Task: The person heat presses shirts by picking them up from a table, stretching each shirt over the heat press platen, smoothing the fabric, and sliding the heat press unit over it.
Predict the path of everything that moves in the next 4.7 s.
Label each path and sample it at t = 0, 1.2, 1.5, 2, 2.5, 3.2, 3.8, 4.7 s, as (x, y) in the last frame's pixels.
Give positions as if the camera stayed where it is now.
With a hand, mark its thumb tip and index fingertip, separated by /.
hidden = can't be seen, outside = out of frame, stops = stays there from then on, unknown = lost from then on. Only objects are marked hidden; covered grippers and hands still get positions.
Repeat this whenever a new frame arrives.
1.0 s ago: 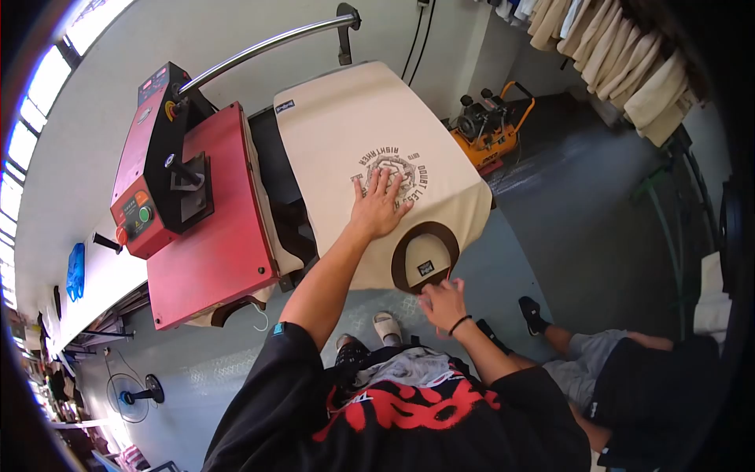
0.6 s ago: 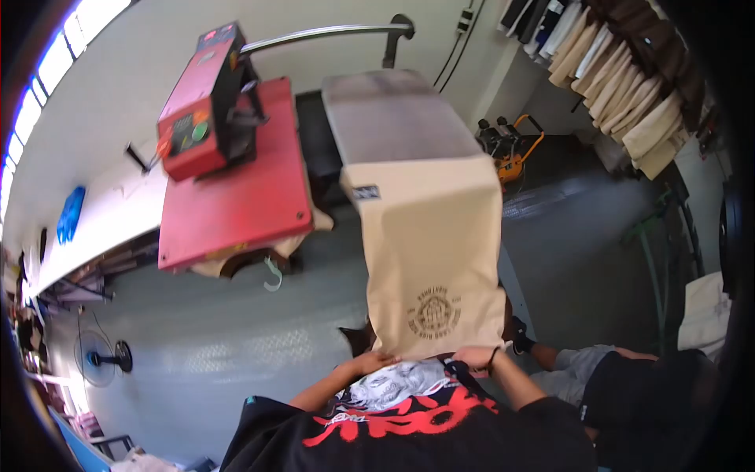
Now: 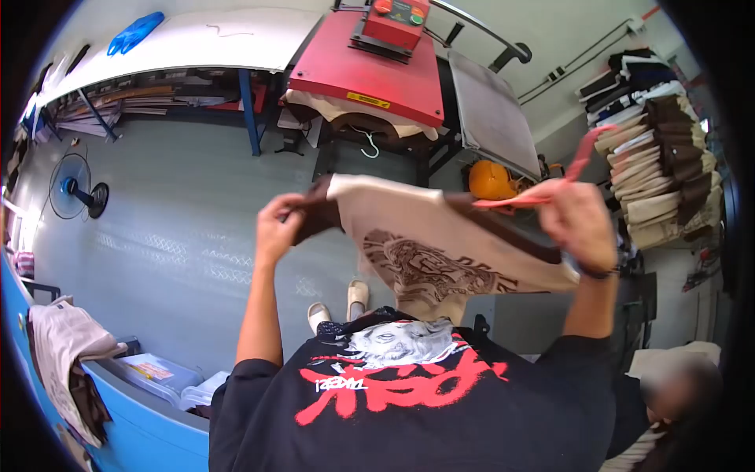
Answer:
beige printed T-shirt with brown trim: (431, 254) (396, 262) (361, 250) (383, 242) (456, 216) (499, 186) (494, 160) (494, 131)
left hand: (302, 217)/(301, 203) (428, 247)/(444, 215) (376, 211)/(386, 204) (373, 215)/(393, 214) (338, 196)/(333, 190) (442, 156)/(447, 149) (452, 100)/(447, 98) (459, 69)/(456, 69)
right hand: (561, 182)/(528, 201) (440, 187)/(434, 169) (429, 222)/(423, 216) (432, 234)/(436, 232) (535, 218)/(528, 209) (553, 210)/(550, 206) (535, 144)/(532, 145) (522, 110)/(522, 110)

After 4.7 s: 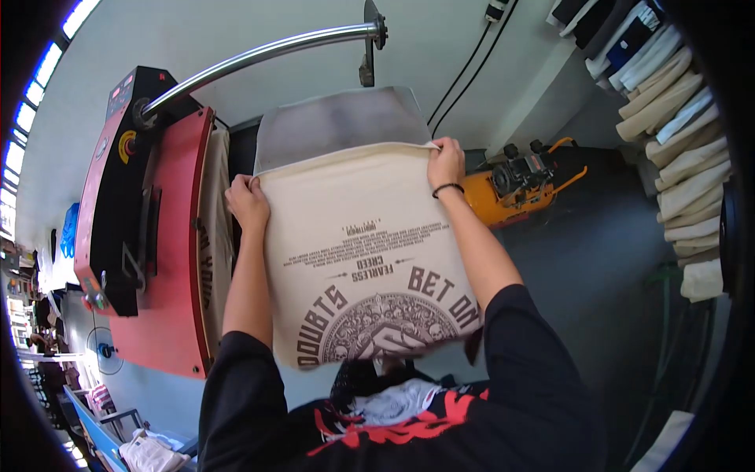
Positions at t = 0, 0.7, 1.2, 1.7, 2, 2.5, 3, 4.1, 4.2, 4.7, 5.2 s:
beige printed T-shirt with brown trim: (363, 260) (365, 262) (371, 270) (382, 296) (390, 291) (374, 256) (371, 253) (374, 308) (373, 311) (351, 319) (351, 319)
left hand: (256, 178)/(251, 181) (253, 148)/(249, 155) (256, 165)/(248, 161) (305, 389)/(280, 357) (309, 394)/(283, 362) (267, 178)/(248, 170) (256, 134)/(248, 145) (318, 395)/(287, 367) (311, 399)/(286, 377) (50, 367)/(45, 357) (43, 325)/(53, 321)
right hand: (435, 147)/(436, 144) (401, 114)/(405, 116) (415, 152)/(418, 143) (474, 349)/(491, 299) (478, 360)/(496, 311) (475, 231)/(477, 217) (397, 98)/(402, 110) (470, 371)/(490, 332) (456, 379)/(475, 343) (363, 445)/(362, 424) (317, 441)/(318, 420)

